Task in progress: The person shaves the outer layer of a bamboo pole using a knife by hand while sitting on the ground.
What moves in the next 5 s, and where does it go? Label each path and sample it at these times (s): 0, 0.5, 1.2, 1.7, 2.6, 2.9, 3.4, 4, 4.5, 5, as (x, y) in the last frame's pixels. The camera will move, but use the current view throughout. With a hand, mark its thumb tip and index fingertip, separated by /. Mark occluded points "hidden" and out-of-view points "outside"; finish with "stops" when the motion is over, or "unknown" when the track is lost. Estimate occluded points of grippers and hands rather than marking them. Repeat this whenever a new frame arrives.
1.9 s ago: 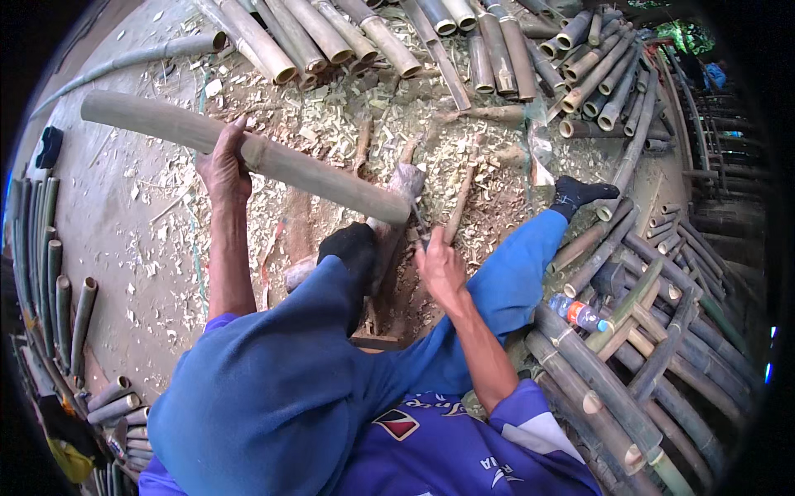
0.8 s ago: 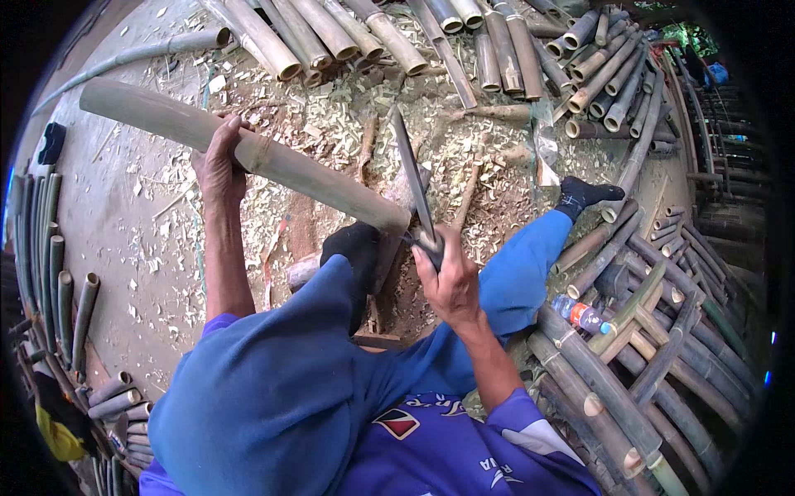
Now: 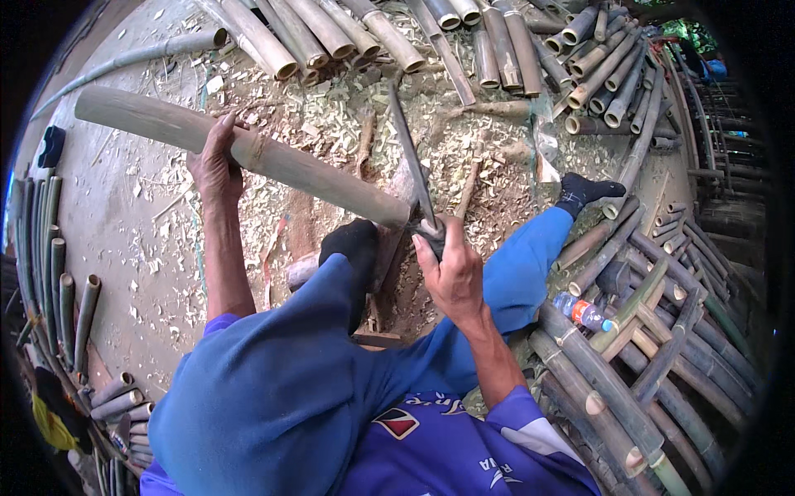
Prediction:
large knife with black handle: (421, 190) (432, 217) (419, 201) (416, 195) (434, 220) (422, 204) (410, 191) (421, 214) (422, 211) (420, 205)
left hand: (228, 119)/(223, 115) (238, 116)/(230, 103) (221, 124)/(216, 122) (219, 122)/(211, 125) (228, 124)/(223, 119) (220, 119)/(215, 119) (229, 112)/(222, 112) (229, 112)/(224, 102) (226, 108)/(221, 107) (213, 112)/(212, 111)

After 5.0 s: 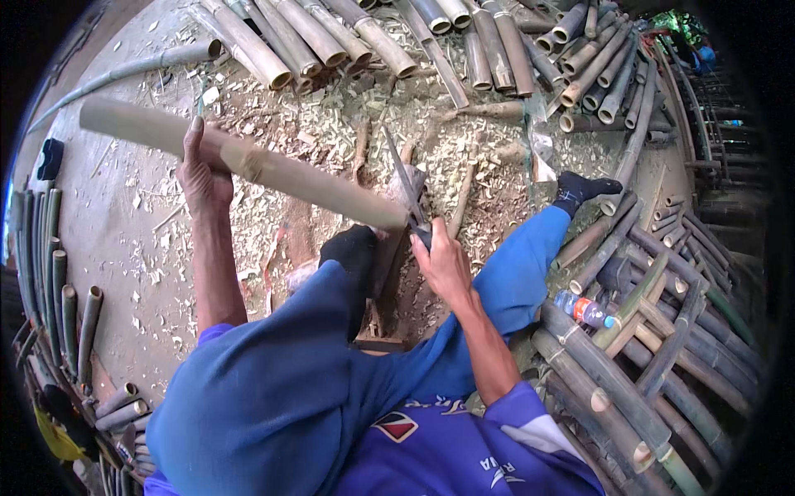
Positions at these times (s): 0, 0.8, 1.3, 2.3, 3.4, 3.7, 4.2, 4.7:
shaved bamboo pole: (246, 159) (241, 160) (220, 167) (313, 150) (345, 133) (296, 113) (331, 166) (321, 167)
large knife with black handle: (414, 207) (420, 216) (415, 220) (352, 167) (392, 140) (429, 151) (390, 171) (346, 153)
left hand: (202, 124)/(201, 124) (191, 134)/(194, 130) (175, 134)/(172, 123) (132, 147)/(106, 124) (143, 208)/(112, 107) (101, 100)/(112, 71) (114, 184)/(93, 125) (126, 180)/(102, 142)
right hand: (416, 238)/(433, 230) (418, 246)/(433, 240) (413, 250)/(429, 246) (361, 185)/(382, 165) (379, 182)/(399, 175) (410, 187)/(421, 186) (381, 203)/(406, 183) (373, 199)/(389, 188)

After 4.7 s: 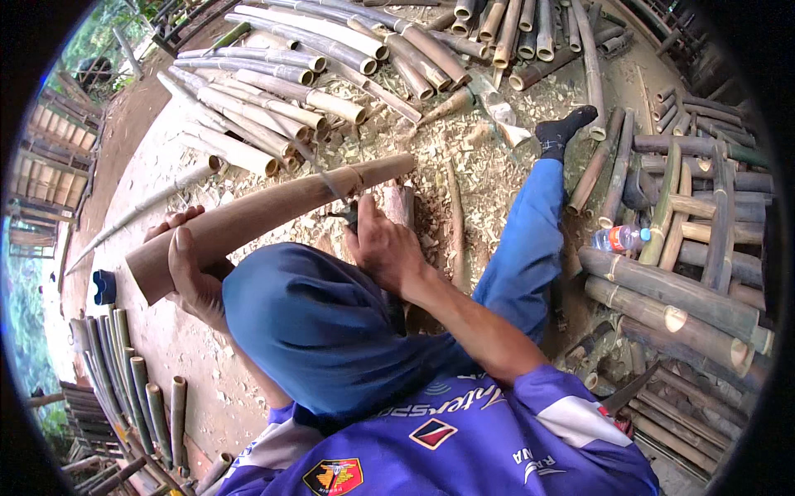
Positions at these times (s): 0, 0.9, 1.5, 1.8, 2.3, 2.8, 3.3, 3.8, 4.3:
shaved bamboo pole: (292, 198) (300, 188) (303, 193) (300, 193) (309, 195) (316, 188) (310, 191) (310, 198) (312, 206)
large knife with black handle: (337, 195) (342, 189) (382, 195) (357, 203) (386, 199) (400, 189) (376, 192) (381, 190) (372, 194)
left hand: (187, 227)/(168, 220) (197, 199)/(168, 193) (185, 202)/(165, 207) (182, 218)/(163, 192) (195, 221)/(173, 199) (177, 224)/(163, 198) (176, 232)/(155, 209) (201, 285)/(155, 222) (169, 284)/(148, 220)
right hand: (370, 220)/(382, 208) (366, 219)/(384, 207) (383, 223)/(404, 202) (375, 238)/(391, 220) (387, 231)/(407, 222) (389, 221)/(406, 212) stops

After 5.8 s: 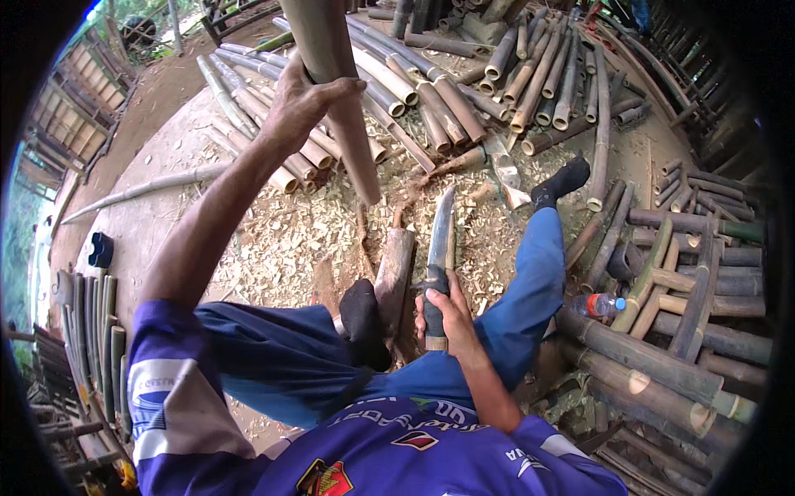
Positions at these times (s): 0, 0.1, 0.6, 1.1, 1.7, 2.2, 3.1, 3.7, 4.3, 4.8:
shaved bamboo pole: (340, 93) (341, 94) (325, 198) (342, 212) (314, 199) (261, 199) (250, 206) (249, 216) (225, 204) (241, 212)
large knife with black handle: (439, 254) (439, 250) (460, 300) (480, 316) (418, 234) (374, 101) (405, 114) (365, 205) (379, 176) (394, 183)
left hand: (356, 84)/(331, 54) (335, 64)/(300, 34) (308, 163)/(280, 142) (323, 177)/(285, 147) (236, 180)/(193, 165) (196, 207)/(172, 184) (213, 210)/(184, 188) (225, 224)/(191, 198) (198, 206)/(175, 209) (193, 223)/(171, 224)
right hand: (431, 292)/(433, 274) (431, 288)/(435, 271) (440, 332)/(453, 309) (450, 357)/(468, 327) (418, 290)/(433, 263) (367, 196)/(382, 155) (376, 203)/(386, 183) (380, 237)/(393, 223) (401, 220)/(412, 209) (407, 213)/(415, 201)

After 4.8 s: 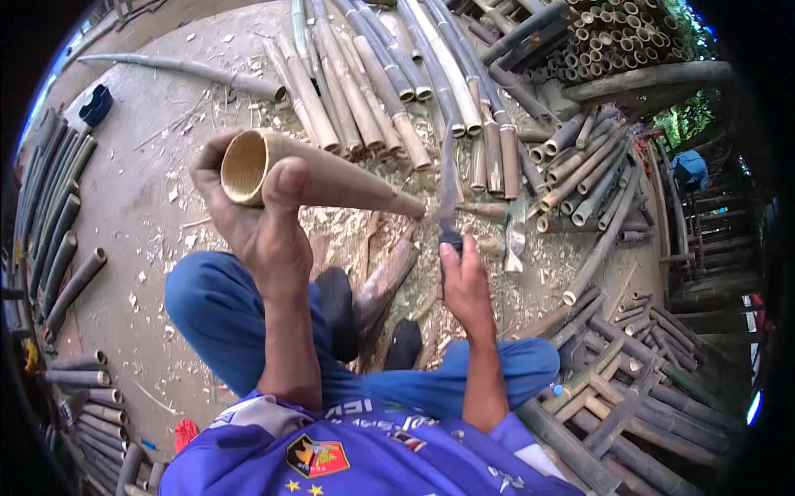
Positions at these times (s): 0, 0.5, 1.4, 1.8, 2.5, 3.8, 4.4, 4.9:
shaved bamboo pole: (342, 184) (312, 178) (310, 186) (321, 186) (356, 194) (342, 199) (338, 206) (351, 212)
large knife with black handle: (447, 211) (411, 151) (498, 137) (414, 168) (431, 212) (417, 219) (434, 196) (452, 220)
left hand: (286, 168)/(226, 138) (262, 174)/(217, 149) (251, 169)/(222, 138) (270, 143)/(237, 130) (297, 164)/(259, 149) (295, 159)/(253, 150) (290, 168)/(252, 160) (299, 170)/(262, 159)
right hand: (449, 246)/(455, 235) (417, 223)/(428, 209) (448, 224)/(473, 191) (424, 221)/(438, 208) (417, 255)/(431, 249) (417, 251)/(438, 238) (422, 254)/(443, 238) (420, 270)/(442, 252)

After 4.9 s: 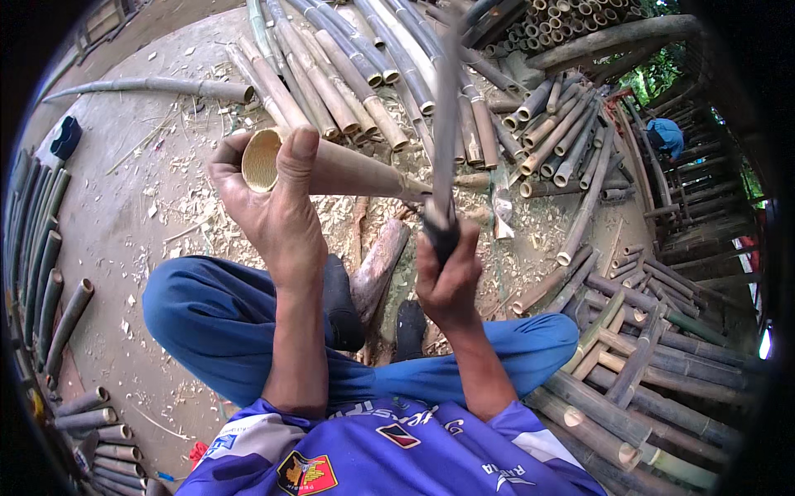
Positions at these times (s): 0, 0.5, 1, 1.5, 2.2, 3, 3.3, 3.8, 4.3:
shaved bamboo pole: (348, 172) (358, 173) (386, 188) (370, 179) (336, 166) (250, 74) (254, 169) (273, 197) (277, 188)
large knife with black handle: (443, 180) (414, 202) (441, 189) (475, 201) (539, 231) (449, 239) (405, 260) (402, 237) (408, 231)
left hand: (293, 131)/(249, 132) (286, 139)/(242, 149) (301, 195)/(268, 133) (293, 175)/(265, 136) (270, 148)/(281, 146) outside/(212, 5) (234, 122)/(235, 125) (242, 151)/(239, 157) (259, 147)/(250, 151)
right hand: (419, 233)/(438, 214) (405, 240)/(421, 230) (434, 244)/(447, 233) (462, 247)/(465, 241) (516, 256)/(505, 252) (425, 268)/(432, 264) (401, 288)/(413, 282) (399, 270)/(413, 256) (405, 265)/(418, 261)

